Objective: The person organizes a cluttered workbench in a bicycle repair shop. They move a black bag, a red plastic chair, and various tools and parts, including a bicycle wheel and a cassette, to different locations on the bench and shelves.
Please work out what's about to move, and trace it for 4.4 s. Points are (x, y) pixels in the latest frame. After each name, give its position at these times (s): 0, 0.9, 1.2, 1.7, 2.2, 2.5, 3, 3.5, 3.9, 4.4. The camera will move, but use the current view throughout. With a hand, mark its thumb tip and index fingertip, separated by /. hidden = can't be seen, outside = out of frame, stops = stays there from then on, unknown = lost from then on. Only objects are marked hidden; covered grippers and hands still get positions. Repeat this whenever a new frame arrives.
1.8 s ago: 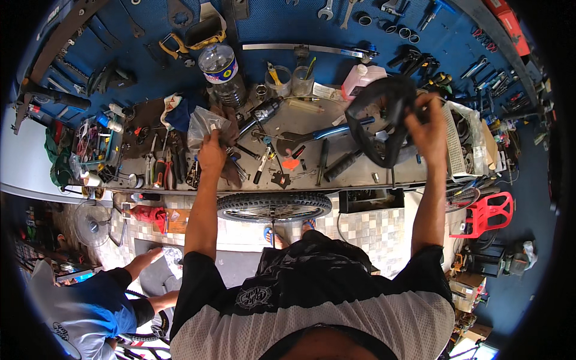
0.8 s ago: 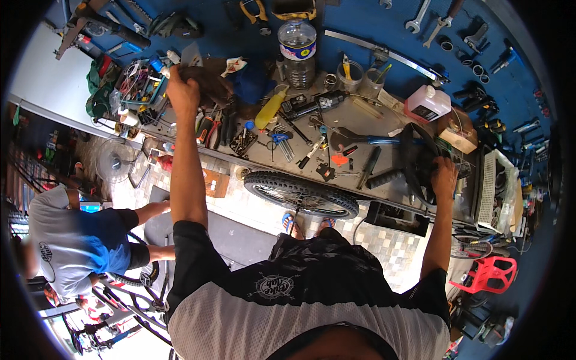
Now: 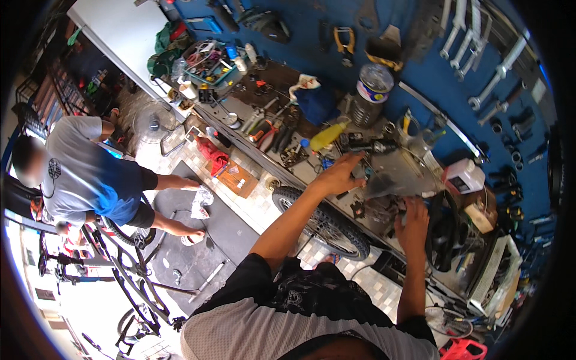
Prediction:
black pouch with white lettering: hidden hidden hidden hidden hidden hidden (201, 55) (201, 55) (212, 49) (181, 31)
left hand: (363, 185)/(362, 151) (321, 121)/(324, 110) (290, 157)/(290, 146) (237, 210)/(240, 206) (174, 167)/(174, 170) (173, 140)/(175, 134) (175, 81)/(176, 77) (221, 56)/(224, 53) (233, 62)/(235, 56) (206, 32)/(208, 32)
right hand: (400, 218)/(407, 197) (372, 202)/(390, 195) (373, 204)/(391, 198) (370, 203)/(392, 199) (256, 167)/(268, 155) (209, 134)/(212, 116) (225, 111)/(234, 101) (232, 113)/(241, 104) stops

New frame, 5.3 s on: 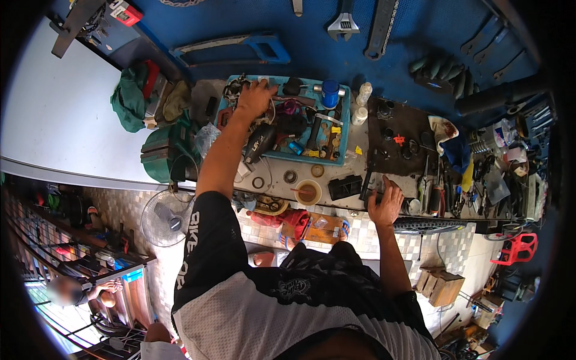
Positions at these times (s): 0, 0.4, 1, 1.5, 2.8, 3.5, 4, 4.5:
flat brown strip: (292, 100) (268, 54) (298, 98) (289, 96) (289, 96) (289, 96) hidden hidden
white cable with charger: (268, 117) (244, 99) (257, 102) (268, 104) (268, 104) (268, 104) (268, 104) hidden
black and silver metal bike part: (234, 90) (234, 90) (234, 90) (235, 85) (225, 78) (268, 92) (307, 99) hidden
left hand: (264, 100)/(274, 85) (238, 59)/(243, 49) (286, 127)/(278, 101) (236, 89)/(217, 81) (235, 86)/(214, 75) (266, 92)/(252, 82) (317, 216)/(313, 216) (346, 264)/(342, 268)
right hand: (375, 191)/(386, 176) (375, 192)/(384, 177) (377, 193)/(383, 179) (376, 193)/(382, 179) (375, 195)/(380, 183) (359, 195)/(367, 183) (354, 230)/(356, 221) (397, 259)/(397, 252)

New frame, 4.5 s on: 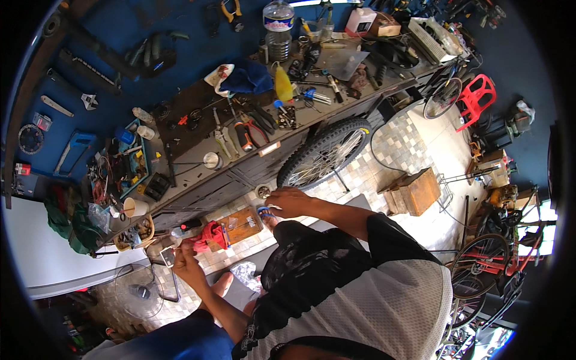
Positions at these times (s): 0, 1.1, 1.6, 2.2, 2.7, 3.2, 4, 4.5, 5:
white plastic basket of parts: (435, 40) (435, 40) (435, 40) (435, 40) (432, 43) (419, 40) (414, 40) (413, 40) (431, 40)
left hand: (183, 245)/(194, 249) (418, 159)/(418, 144) (440, 114)/(435, 106) (435, 76)/(422, 62) (425, 71)/(415, 61) (416, 68)/(406, 60) (415, 67)/(406, 62) (410, 61)/(405, 65) (421, 58)/(421, 63)
right hand: (272, 212)/(268, 205) (436, 176)/(434, 170) (449, 146)/(448, 142) (452, 94)/(450, 90) (454, 82)/(450, 76) (441, 67)/(438, 64) (444, 76)/(438, 68) (442, 73)/(439, 72) (443, 63)/(439, 63)

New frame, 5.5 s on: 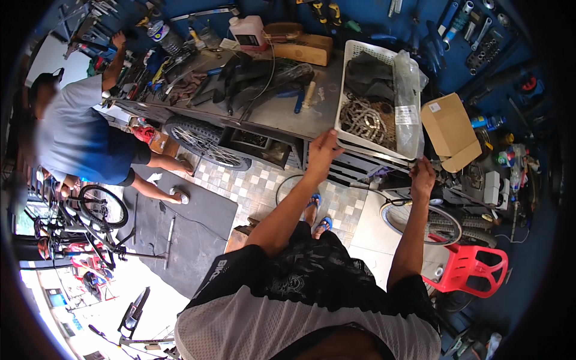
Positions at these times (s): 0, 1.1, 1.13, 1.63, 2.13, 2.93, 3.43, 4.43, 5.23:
black rubber inner tube: (245, 81) (246, 63) (244, 59) (236, 43) (235, 87) stops
black drawer with bins of bolts: (256, 147) (256, 147) (256, 147) (256, 147) (256, 147) (262, 158) (257, 176) (259, 188) (256, 183)
left hand: (332, 130)/(337, 132) (245, 88)/(250, 69) (242, 83)/(246, 64) (220, 64)/(231, 40) (250, 94)/(245, 77) (245, 173)/(248, 172) (236, 205)/(238, 205) (239, 225)/(237, 219) (230, 210)/(233, 210)
right hand: (420, 158)/(418, 154) (317, 183)/(322, 176) (315, 182)/(321, 175) (305, 175)/(311, 169) (298, 177)/(308, 168) (286, 182)/(291, 179) (273, 213)/(282, 207) (279, 162)/(283, 149) (281, 161)/(287, 153)

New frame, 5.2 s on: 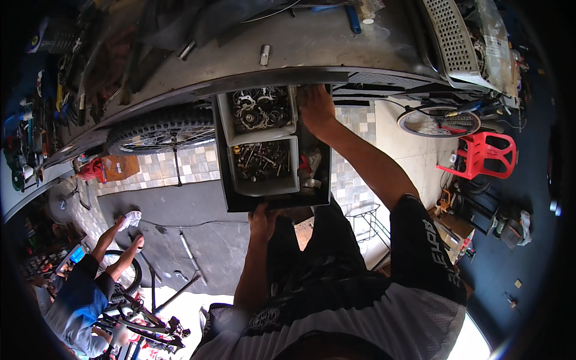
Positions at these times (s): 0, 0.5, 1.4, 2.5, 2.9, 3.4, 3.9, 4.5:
left hand: (264, 204)/(265, 200) (278, 209)/(270, 203) (273, 207)/(272, 202) (275, 207)/(272, 203) (274, 204)/(273, 202) (274, 205)/(273, 200) (283, 206)/(278, 202) (280, 204)/(277, 198)
right hand: (304, 108)/(306, 93) (305, 162)/(308, 156) (236, 132)/(242, 106) (252, 130)/(271, 134) (269, 105)/(248, 95) (266, 180)/(256, 174) (291, 177)/(289, 167) (279, 181)/(269, 175)

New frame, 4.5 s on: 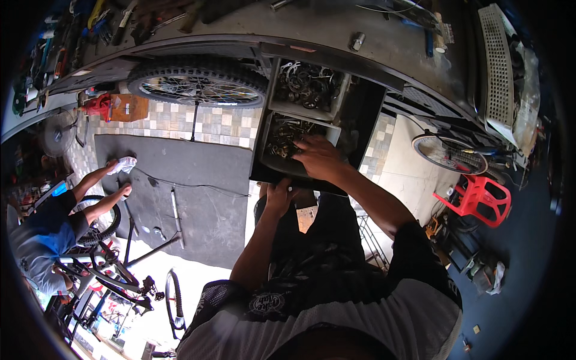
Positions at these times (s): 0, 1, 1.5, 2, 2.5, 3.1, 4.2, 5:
black drawer with bins of bolts: (315, 128) (283, 69) stops
bicycle wheel with knobby tire: (197, 84) (197, 84) (190, 87) (176, 113) (160, 119) (152, 96) (130, 99) (130, 99)
black drawer with yellow parts: hidden hidden (147, 65) (147, 65) (147, 65) (182, 58) (196, 94) (204, 109)
left hand: (292, 185)/(290, 178) (311, 120)/(311, 107) (220, 73)/(199, 55) (187, 123)/(164, 104) (120, 141)/(107, 130) (101, 112)/(95, 104) (178, 134)/(178, 125) (182, 164)/(182, 159)
right hand: (304, 162)/(294, 153) (374, 151)/(369, 138) (288, 149)/(278, 136) (281, 123)/(273, 108) (233, 100)/(229, 86) (220, 60)/(221, 57) (203, 135)/(203, 135) (235, 187)/(233, 180)

